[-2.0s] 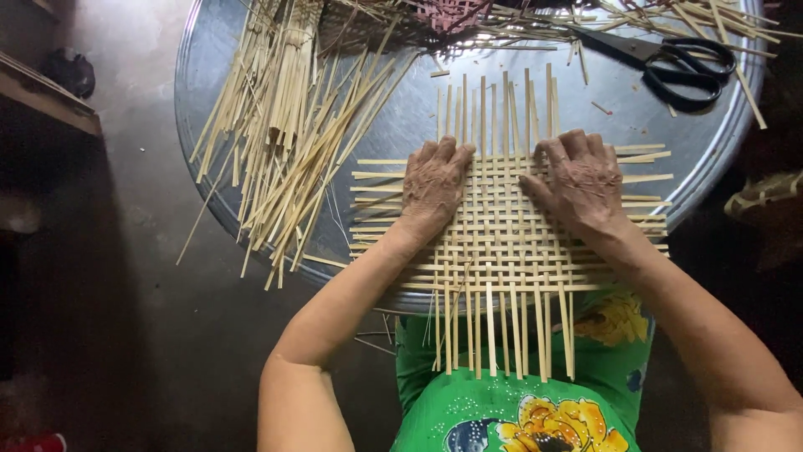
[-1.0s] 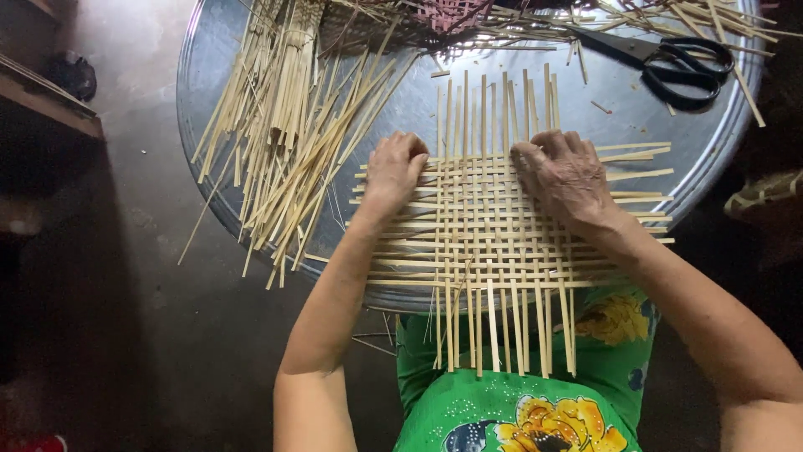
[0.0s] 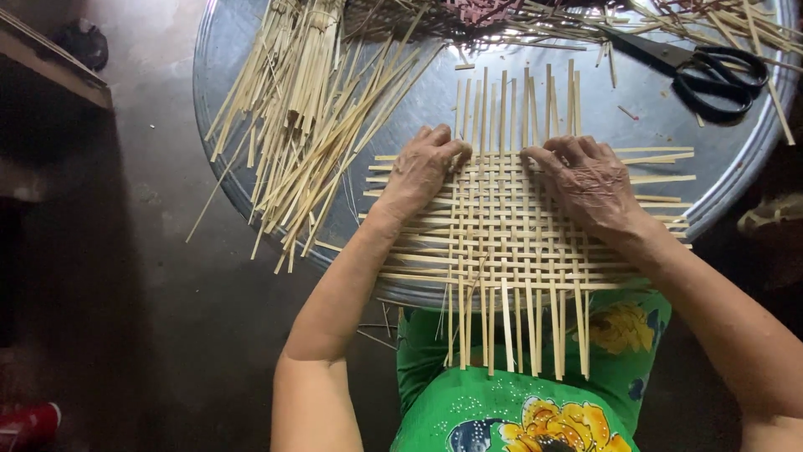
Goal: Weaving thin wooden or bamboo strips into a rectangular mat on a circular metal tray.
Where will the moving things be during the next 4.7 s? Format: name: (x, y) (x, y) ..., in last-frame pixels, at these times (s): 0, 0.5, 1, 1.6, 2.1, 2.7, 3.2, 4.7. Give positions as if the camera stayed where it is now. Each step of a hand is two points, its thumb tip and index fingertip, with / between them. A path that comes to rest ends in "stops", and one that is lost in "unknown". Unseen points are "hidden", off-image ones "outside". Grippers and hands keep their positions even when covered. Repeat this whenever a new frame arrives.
thin bamboo strip: hidden hidden hidden hidden hidden hidden (319, 135) (304, 146)
left hand: (454, 157)/(461, 163) (454, 168)/(475, 146) (460, 166)/(479, 137) (434, 194)/(443, 188) (347, 174)/(349, 170) (317, 148)/(309, 152) (317, 135)/(322, 109) (309, 155)/(311, 157)
right hand: (549, 173)/(531, 153) (518, 174)/(498, 157) (509, 166)/(487, 147) (513, 171)/(481, 147) (512, 164)/(487, 141) stops

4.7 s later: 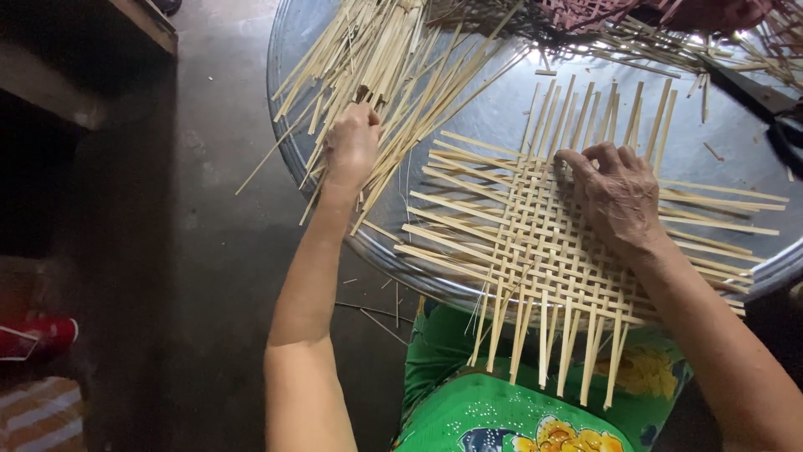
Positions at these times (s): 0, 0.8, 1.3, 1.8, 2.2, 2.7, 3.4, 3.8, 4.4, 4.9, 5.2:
thin bamboo strip: (373, 119) (559, 147) (793, 165) (788, 167) (700, 136) (652, 151) (647, 159) stops
left hand: (375, 128)/(376, 131) (494, 182)/(526, 159) (566, 175)/(553, 179) (556, 161)/(557, 156) (534, 135)/(541, 145) (523, 118)/(533, 131) (540, 95)/(559, 107) (561, 90)/(567, 57) (555, 88)/(562, 65) (565, 98)/(560, 52) (563, 88)/(574, 71)
right hand: (582, 173)/(564, 150) (598, 160)/(588, 134) (724, 168)/(700, 163) (793, 165)/(773, 159) (690, 184)/(710, 137) (656, 154)/(646, 150) (652, 162)/(648, 156) stops

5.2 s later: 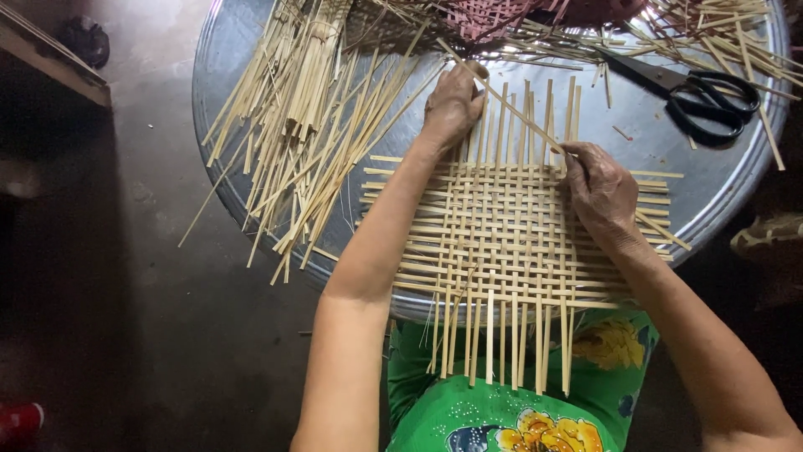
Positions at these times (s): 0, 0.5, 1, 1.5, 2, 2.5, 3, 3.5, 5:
thin bamboo strip: (562, 151) (560, 148) (561, 149) (561, 148) (567, 150) (565, 150) (561, 152) (566, 152) (533, 159)
left hand: (478, 96)/(484, 79) (463, 119)/(456, 110) (459, 111)/(463, 98) (461, 98)/(457, 100) (449, 88)/(453, 97) (438, 117)/(439, 124) (452, 166)/(439, 109) (457, 135)/(459, 123) (497, 163)/(505, 140)
right hand: (567, 155)/(564, 146) (567, 155)/(562, 145) (567, 154)/(562, 145) (565, 153)/(561, 146) (569, 152)/(566, 143) (569, 153)/(564, 143) (566, 153)/(559, 144) (572, 149)/(563, 141) (533, 154)/(537, 158)

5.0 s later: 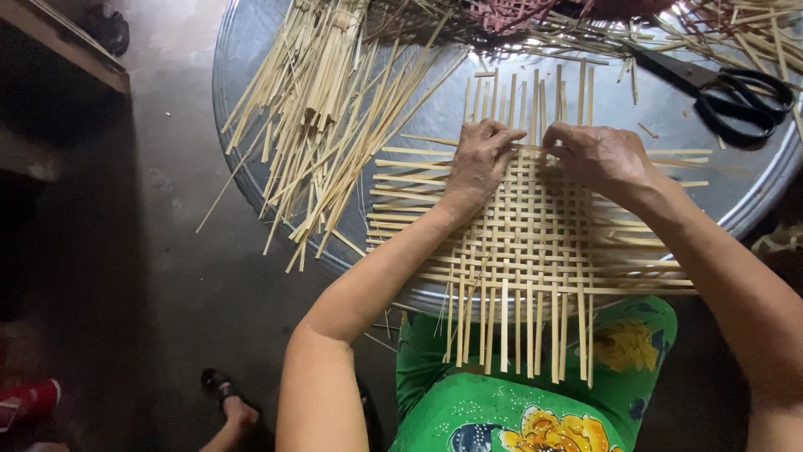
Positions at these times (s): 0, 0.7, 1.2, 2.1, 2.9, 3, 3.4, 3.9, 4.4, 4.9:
thin bamboo strip: (552, 149) (497, 118) (490, 94) (484, 95) (491, 122) (501, 129) (532, 125) (549, 154) (546, 149) (543, 150)
left hand: (515, 153)/(524, 130) (486, 118)/(490, 122) (489, 117)/(495, 110) (484, 118)/(488, 108) (475, 114)/(479, 131) (474, 119)/(482, 130) (460, 127)/(474, 127) (474, 147)/(481, 140) (472, 145)/(484, 143) (472, 148)/(484, 146)
right hand: (552, 144)/(556, 149) (516, 119)/(508, 127) (496, 68)/(498, 80) (499, 81)/(498, 86) (496, 107)/(491, 106) (492, 114)/(491, 104) (526, 131)/(524, 119) (520, 147)/(517, 144) (509, 145)/(505, 142) (505, 145)/(504, 145)

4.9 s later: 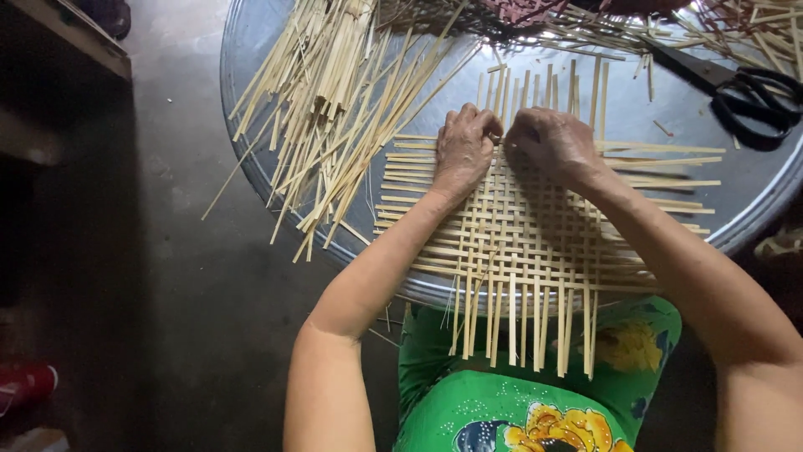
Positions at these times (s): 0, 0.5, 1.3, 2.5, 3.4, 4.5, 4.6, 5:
left hand: (484, 140)/(496, 138) (484, 141)/(498, 137) (484, 140)/(499, 137) (485, 138)/(500, 136) (524, 130)/(527, 129) (516, 142)/(514, 140) (509, 139)/(511, 132) (554, 151)/(560, 137)
right hand: (517, 138)/(516, 137) (519, 142)/(515, 138) (523, 142)/(519, 136) (517, 140)/(510, 132) (545, 137)/(539, 141) (537, 129)/(541, 125) (552, 123)/(553, 112) (579, 174)/(569, 175)

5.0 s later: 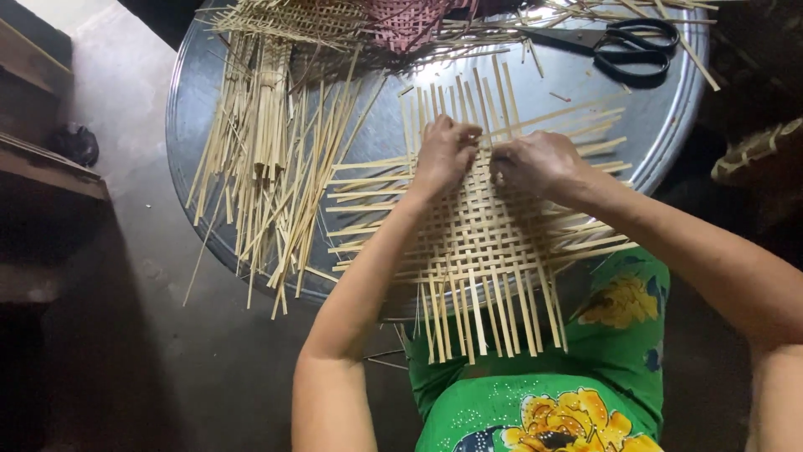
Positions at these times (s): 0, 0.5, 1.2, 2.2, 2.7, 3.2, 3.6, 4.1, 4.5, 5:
woven bamboo mat: (477, 208) (482, 209) (484, 213) stops
thin bamboo strip: (484, 136) (465, 120) (464, 118) (468, 131) (493, 141) (487, 131) (488, 126) stops
left hand: (477, 149)/(478, 136) (465, 124)/(462, 129) (471, 122)/(467, 133) (454, 127)/(457, 131) (504, 152)/(503, 140) (484, 121)/(488, 129) (487, 127)/(489, 127) (491, 121)/(492, 130) (484, 122)/(485, 133) (480, 122)/(479, 127)
right hand: (503, 164)/(497, 167) (470, 110)/(474, 128) (466, 97)/(478, 110) (479, 122)/(485, 121) (524, 162)/(516, 164) (505, 125)/(498, 131) (494, 98)/(499, 124) (485, 126)/(496, 122) (486, 129)/(493, 125) (486, 126)/(489, 120)

